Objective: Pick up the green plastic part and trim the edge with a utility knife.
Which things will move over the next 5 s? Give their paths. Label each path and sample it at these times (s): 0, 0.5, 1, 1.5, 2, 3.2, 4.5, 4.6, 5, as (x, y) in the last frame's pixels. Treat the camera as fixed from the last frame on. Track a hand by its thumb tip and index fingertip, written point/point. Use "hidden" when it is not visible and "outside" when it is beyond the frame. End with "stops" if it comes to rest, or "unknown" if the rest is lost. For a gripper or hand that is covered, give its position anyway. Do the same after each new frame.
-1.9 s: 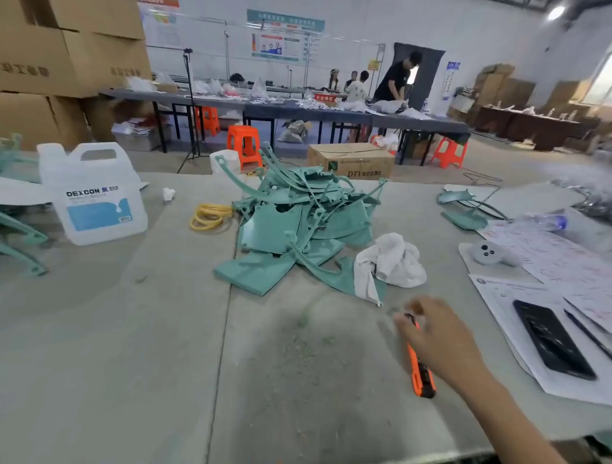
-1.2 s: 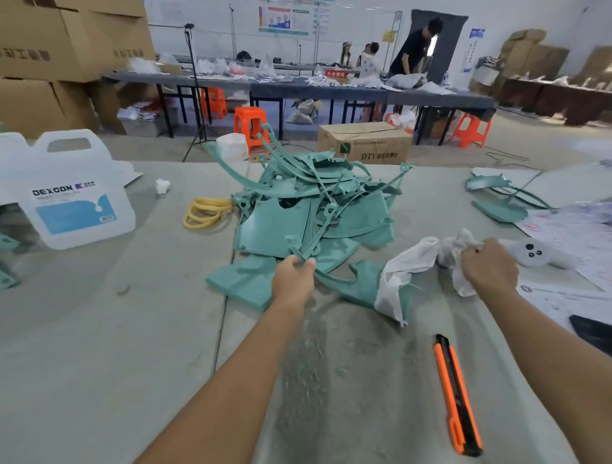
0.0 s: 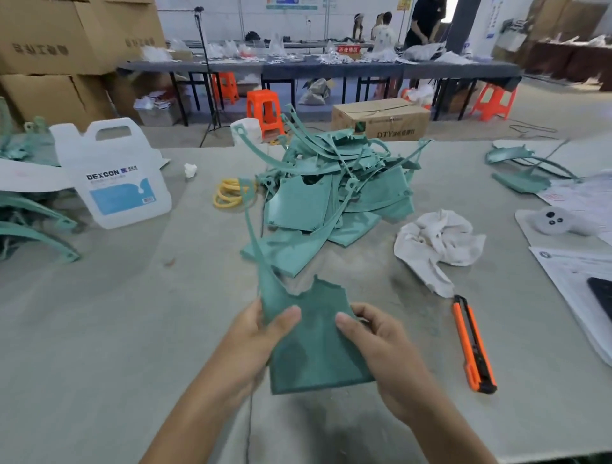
green plastic part with curved arm: (311, 335) (299, 338) (298, 347) (293, 346) (295, 341) (239, 329) (243, 339) (244, 335) (241, 347)
orange and black utility knife: (473, 344) (464, 329) (357, 341) (341, 349) (345, 345) (275, 347) (284, 332) (304, 308) (268, 355)
left hand: (295, 308)/(299, 303) (282, 319)/(278, 312) (283, 323)/(281, 316) (281, 320)/(282, 310) (283, 335)/(281, 313) (236, 345)/(243, 308) (233, 362)/(239, 322) (234, 363)/(235, 321) (228, 375)/(234, 323)
right hand: (337, 315)/(329, 319) (456, 342)/(466, 327) (367, 373)/(342, 326) (351, 380)/(333, 335) (357, 354)/(340, 335) (290, 356)/(283, 358) (289, 340)/(280, 321) (307, 308)/(302, 296) (281, 362)/(270, 342)

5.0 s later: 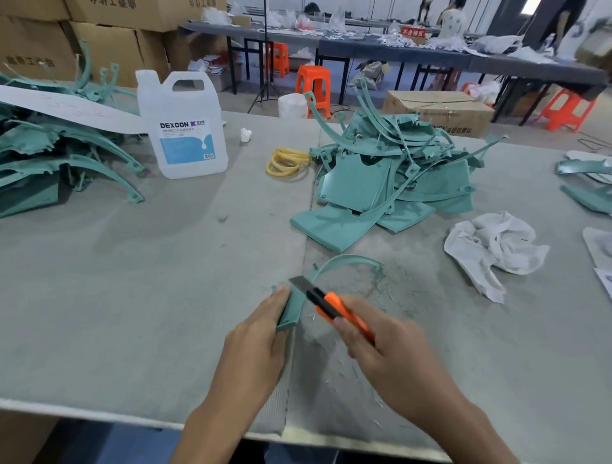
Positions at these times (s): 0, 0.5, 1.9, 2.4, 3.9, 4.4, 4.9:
green plastic part with curved arm: (292, 306) (292, 299) (263, 299) (281, 311) (279, 311) (275, 306) (273, 302)
orange and black utility knife: (339, 312) (374, 274) (395, 257) (335, 307) (383, 256) (320, 322) (314, 338)
left hand: (276, 329)/(287, 283) (277, 322)/(282, 280) (257, 321)/(255, 280) (287, 332)/(276, 290) (264, 351)/(272, 285) (270, 330)/(273, 281) (265, 324)/(262, 277)
right hand: (340, 324)/(327, 305) (368, 277)/(364, 272) (388, 257)/(387, 259) (331, 312)/(323, 291) (379, 255)/(379, 255) (314, 329)/(302, 297) (315, 354)/(299, 317)

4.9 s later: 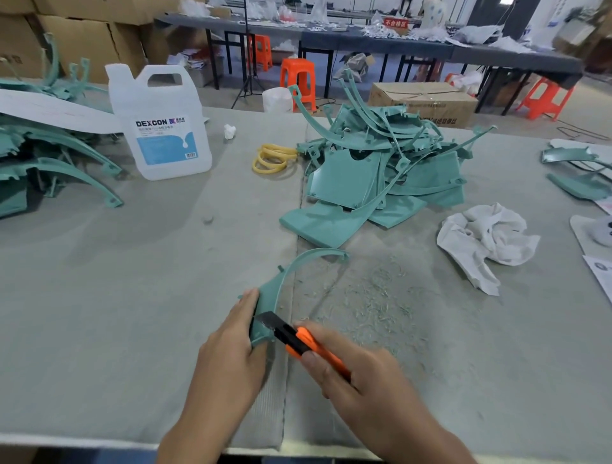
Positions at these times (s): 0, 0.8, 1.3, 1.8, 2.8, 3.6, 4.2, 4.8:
green plastic part with curved arm: (265, 308) (269, 316) (276, 319) (281, 331) (264, 311) (210, 359) (203, 356) (195, 358)
orange and black utility knife: (311, 348) (380, 249) (384, 293) (381, 265) (398, 283) (387, 298) (388, 308) (394, 309)
left hand: (258, 332)/(252, 283) (263, 337)/(252, 288) (283, 347)/(272, 297) (278, 366)/(276, 315) (235, 361)/(237, 320) (318, 375)/(301, 333) (333, 319)/(322, 324) (330, 323)/(320, 332)
right hand: (312, 366)/(293, 326) (371, 244)/(371, 256) (372, 263)/(365, 267) (361, 259)/(369, 258) (368, 268)/(381, 267) (355, 283)/(366, 281) (376, 306)/(376, 307) (381, 304)/(382, 315)

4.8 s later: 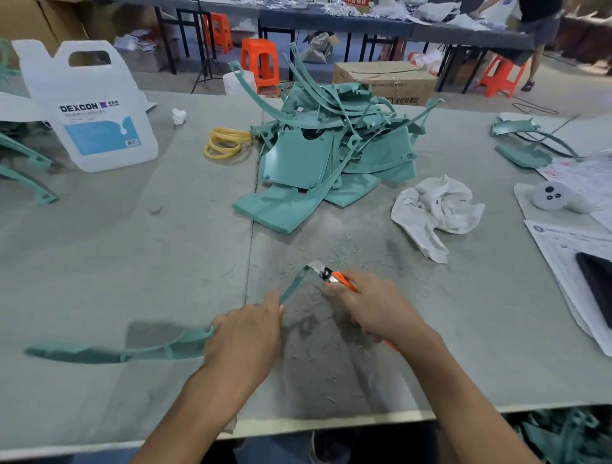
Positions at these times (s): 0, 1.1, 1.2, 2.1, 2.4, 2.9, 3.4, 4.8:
green plastic part with curved arm: (139, 352) (158, 337) (160, 337) (160, 333) (168, 346) (199, 343) (186, 331) (199, 323)
orange and black utility knife: (346, 284) (331, 273) (325, 281) (336, 256) (310, 270) (301, 253) (258, 308) (255, 298)
left hand: (283, 303)/(274, 313) (281, 301)/(277, 309) (279, 302)/(275, 305) (272, 309)/(274, 312) (279, 318)/(275, 303) (174, 372)/(163, 367) (175, 350)/(196, 312) (169, 340)/(195, 319)
right hand: (332, 281)/(335, 291) (319, 275)/(325, 273) (316, 282)/(321, 278) (327, 260)/(332, 256) (283, 269)/(309, 283) (273, 247)/(288, 259) (249, 315)/(244, 300) (247, 300)/(248, 291)

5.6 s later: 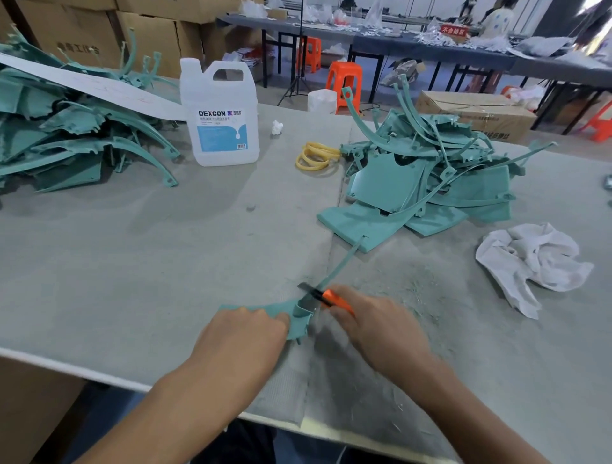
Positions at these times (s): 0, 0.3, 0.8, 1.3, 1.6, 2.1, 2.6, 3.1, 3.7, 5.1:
green plastic part with curved arm: (287, 316) (287, 316) (289, 316) (274, 318) (273, 318) (271, 318) (267, 314) (265, 287) (269, 289) (264, 281)
orange and black utility knife: (337, 302) (364, 275) (352, 279) (346, 302) (334, 318) (333, 320) (334, 310) (336, 296) (325, 289) (326, 314)
left hand: (260, 327)/(280, 313) (261, 326)/(280, 313) (261, 323)/(281, 311) (243, 389)/(268, 342) (245, 365)/(260, 342) (253, 361)/(262, 347) (253, 348)/(267, 326) (278, 339)/(274, 288) (283, 327)/(265, 304) (281, 316)/(269, 289)
right hand: (330, 301)/(332, 293) (358, 276)/(359, 269) (343, 281)/(344, 275) (339, 307)/(333, 301) (326, 322)/(320, 310) (324, 320)/(320, 312) (326, 312)/(319, 301) (329, 301)/(324, 293) (317, 293)/(312, 283) (320, 319)/(314, 307)

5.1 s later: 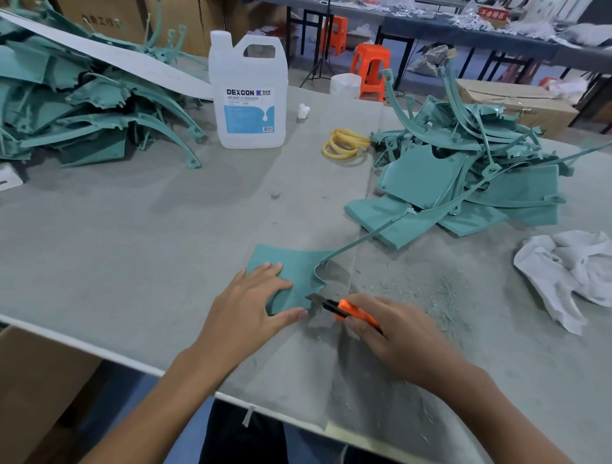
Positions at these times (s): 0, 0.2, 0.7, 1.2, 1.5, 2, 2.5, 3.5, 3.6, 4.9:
green plastic part with curved arm: (291, 274) (292, 273) (293, 272) (293, 273) (292, 273) (292, 273) (296, 271) (316, 274) (320, 275) (331, 263)
orange and black utility knife: (354, 313) (360, 301) (359, 301) (357, 303) (358, 303) (361, 314) (360, 308) (362, 283) (366, 272) (382, 244)
left hand: (308, 312)/(294, 282) (307, 313)/(294, 283) (308, 311)/(294, 281) (308, 309)/(293, 283) (309, 307)/(293, 281) (292, 310)/(293, 274) (292, 310)/(280, 289) (328, 294)/(311, 283) (319, 294)/(315, 280) (311, 270)/(314, 271)
right hand: (348, 319)/(341, 304) (352, 308)/(349, 299) (352, 306)/(349, 294) (349, 306)/(349, 295) (350, 306)/(350, 294) (353, 317)/(348, 301) (353, 314)/(352, 296) (345, 268)/(349, 240) (351, 252)/(350, 235) (376, 247)/(374, 215)

